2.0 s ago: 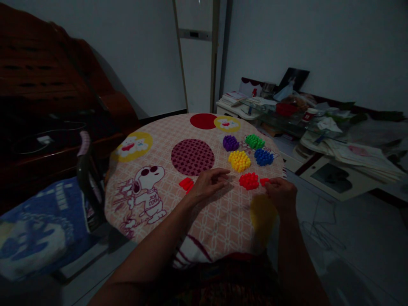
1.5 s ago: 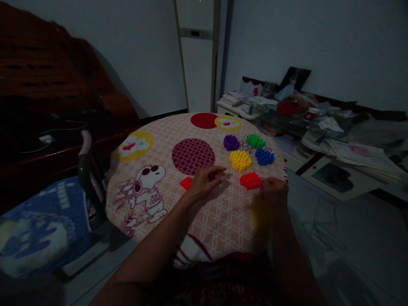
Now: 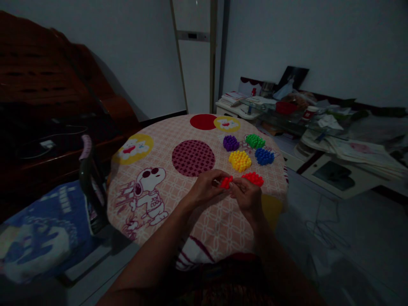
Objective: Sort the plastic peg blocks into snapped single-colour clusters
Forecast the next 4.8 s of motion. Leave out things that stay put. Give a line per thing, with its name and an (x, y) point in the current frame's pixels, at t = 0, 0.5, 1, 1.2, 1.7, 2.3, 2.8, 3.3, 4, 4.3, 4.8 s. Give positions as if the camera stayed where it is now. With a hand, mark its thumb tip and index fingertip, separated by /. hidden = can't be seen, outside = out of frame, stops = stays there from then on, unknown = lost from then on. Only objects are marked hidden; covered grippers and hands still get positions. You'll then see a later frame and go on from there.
red peg block: (226, 182) (246, 178) (261, 188) (261, 188) (259, 189) (256, 191) hidden hidden hidden hidden hidden
red peg block: hidden hidden hidden hidden (206, 193) (205, 193) (226, 190) (252, 190) (251, 190) (248, 190) hidden
left hand: (229, 187)/(229, 180) (228, 186)/(232, 175) (225, 181)/(226, 174) (224, 181)/(226, 174) (214, 176)/(217, 172) (202, 199)/(206, 191) (227, 194)/(225, 187) (210, 183)/(212, 179) (199, 193)/(197, 192) (198, 194)/(197, 196) (202, 202)/(202, 199)
right hand: (230, 184)/(228, 184) (243, 181)/(246, 180) (256, 189)/(263, 191) (255, 191)/(263, 188) (255, 189)/(262, 189) (260, 187)/(267, 189) (230, 195)/(228, 195) (253, 189)/(252, 191) (252, 187)/(251, 189) (249, 188)/(249, 190) (219, 202)/(222, 209)

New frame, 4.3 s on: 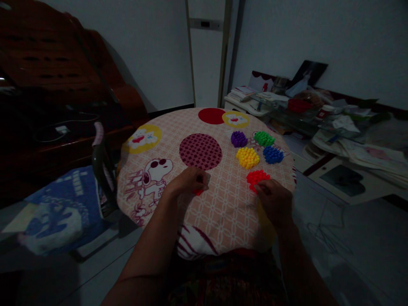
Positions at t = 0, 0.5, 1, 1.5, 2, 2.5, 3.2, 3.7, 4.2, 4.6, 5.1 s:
red peg block: (199, 192) (199, 192) (223, 183) (238, 191) (275, 195) hidden hidden hidden hidden hidden hidden
cluster of red peg blocks: (258, 179) (258, 179) (258, 179) (258, 179) (258, 179) (261, 182) (260, 181) (239, 173) (203, 147) (206, 153) (197, 166)
cluster of yellow peg blocks: (247, 157) (247, 157) (247, 157) (247, 157) (247, 157) (247, 157) (247, 157) (247, 154) (243, 153) (245, 160) (215, 170)
cluster of purple peg blocks: (239, 139) (239, 139) (239, 139) (239, 139) (239, 139) (239, 139) (239, 139) (239, 139) (239, 139) (229, 138) (218, 135)
cluster of green peg blocks: (264, 139) (264, 139) (264, 139) (264, 139) (264, 139) (264, 139) (264, 139) (264, 139) (264, 139) (244, 138) (212, 141)
cluster of blue peg blocks: (273, 155) (273, 155) (273, 155) (273, 155) (273, 155) (273, 155) (273, 155) (273, 155) (273, 155) (256, 156) (224, 163)
pile of mixed-colour peg blocks: hidden hidden hidden hidden hidden hidden hidden hidden hidden (231, 154) (211, 159)
left hand: (204, 188)/(202, 189) (208, 195)/(207, 193) (227, 186)/(226, 182) (239, 194)/(232, 188) (240, 194)/(240, 188) (257, 201)/(256, 171) (255, 193)/(255, 171) (240, 185)/(241, 157) (227, 160)/(227, 143) (238, 157)/(240, 150) (190, 147)/(190, 141)
right hand: (256, 185)/(256, 188) (225, 197)/(227, 204) (221, 198)/(221, 202) (233, 196)/(233, 199) (274, 197)/(273, 194) (265, 195)/(269, 182) (265, 192)/(267, 178) unknown

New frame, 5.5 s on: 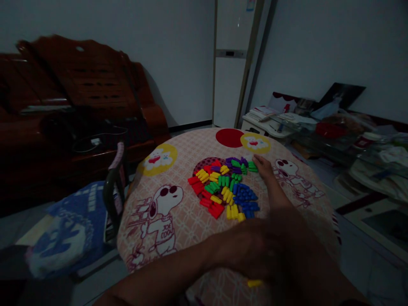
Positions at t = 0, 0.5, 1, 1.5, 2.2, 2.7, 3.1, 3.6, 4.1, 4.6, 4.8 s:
pile of mixed-colour peg blocks: (224, 187) (219, 183) (216, 184) stops
green peg block: hidden hidden hidden hidden hidden (246, 162) (256, 166) (253, 162) stops
green peg block: hidden hidden hidden hidden hidden hidden hidden hidden hidden (217, 188) (232, 168)
left hand: (268, 260)/(274, 248) (224, 193)/(226, 193) (193, 169)/(185, 164) (212, 167)/(213, 156) (207, 170)/(210, 164) (203, 168)/(205, 168) stops
right hand: (251, 157)/(251, 153) (225, 165)/(221, 162) (236, 169)/(237, 170) (223, 184)/(218, 172) (227, 182)/(226, 180) (243, 164)/(249, 165) (257, 170)/(257, 168) (254, 163)/(254, 162) (246, 162)/(246, 162) (218, 192)/(221, 187) (233, 171)/(239, 170)

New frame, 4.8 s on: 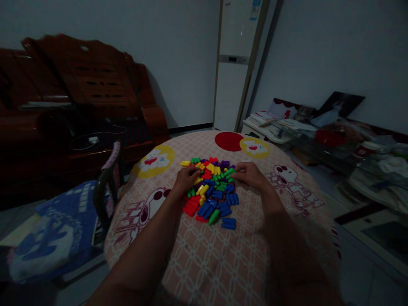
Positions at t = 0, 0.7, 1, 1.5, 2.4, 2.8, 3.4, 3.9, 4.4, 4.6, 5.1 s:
green peg block: (229, 173) (259, 172) (259, 172) (261, 165) (257, 170) (256, 170) (256, 170) hidden hidden hidden hidden
green peg block: hidden hidden hidden hidden hidden (220, 178) (220, 178) (255, 175) stops
left hand: (199, 172)/(201, 172) (199, 172)/(201, 171) (199, 172)/(201, 171) (199, 172)/(201, 171) (199, 172)/(201, 171) (199, 172)/(201, 172) (202, 174)/(202, 174) (202, 173)/(202, 174) (202, 173)/(202, 174) (201, 173)/(202, 173) (214, 180)/(217, 172)
right hand: (230, 177)/(236, 176) (263, 173)/(263, 170) (262, 174)/(261, 172) (259, 169)/(264, 169) (260, 173)/(258, 170) (231, 180)/(231, 184) (226, 180)/(228, 184) (260, 174)/(258, 174) (257, 173)/(255, 172) (253, 169)/(252, 169) (225, 178)/(221, 176)

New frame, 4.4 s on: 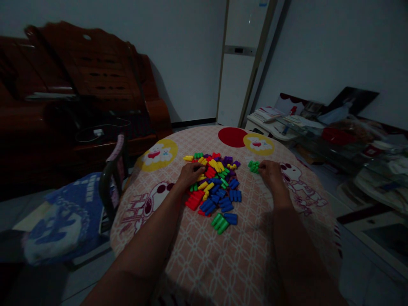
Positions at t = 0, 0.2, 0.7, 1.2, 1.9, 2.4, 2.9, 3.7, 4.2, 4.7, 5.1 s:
green peg block: hidden hidden (223, 173) (268, 163) (263, 167) (265, 169) hidden hidden hidden hidden hidden
green peg block: hidden hidden hidden (224, 184) (224, 184) (224, 184) (250, 162) (265, 170) (259, 169) (257, 168) hidden
green peg block: hidden hidden hidden hidden hidden hidden hidden (199, 155) (199, 155) (203, 159) (221, 167)
left hand: (205, 168)/(205, 169) (204, 168)/(205, 169) (217, 175)/(220, 168) (200, 165)/(202, 165) (202, 164)/(202, 165) (200, 163)/(201, 165) (201, 163)/(201, 165) (199, 163)/(200, 164) (190, 158)/(190, 151) (207, 161)/(209, 158) (225, 167)/(224, 160)
right hand: (261, 170)/(258, 169) (256, 165)/(256, 165) (228, 174)/(224, 172) (272, 164)/(270, 165) (268, 167)/(267, 167) (226, 184)/(230, 186) (253, 168)/(253, 167) (271, 171)/(268, 168) (261, 162)/(259, 165) (258, 162)/(257, 166) (225, 174)/(221, 170)

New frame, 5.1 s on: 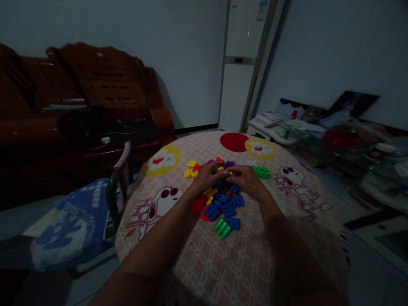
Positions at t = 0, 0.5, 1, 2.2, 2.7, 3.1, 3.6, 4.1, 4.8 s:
green peg block: (222, 171) (263, 171) (259, 174) hidden hidden hidden hidden hidden hidden
green peg block: (216, 182) (216, 182) (216, 182) (224, 170) (250, 162) (267, 174) (268, 176) hidden hidden
green peg block: hidden hidden hidden hidden hidden (197, 193) (197, 193) (209, 182) (224, 168)
left hand: (227, 172)/(225, 164) (212, 177)/(214, 178) (209, 177)/(211, 177) (224, 169)/(219, 168) (224, 171)/(221, 166) (214, 168)/(212, 166) (200, 173)/(199, 172) (203, 192)/(208, 174) (227, 172)/(228, 170)
right hand: (227, 179)/(223, 175) (266, 174)/(264, 175) (262, 177)/(261, 176) (224, 176)/(226, 176) (252, 165)/(254, 163) (276, 176)/(270, 174) (274, 177)/(270, 177) (265, 168)/(266, 171) (224, 173)/(227, 174)

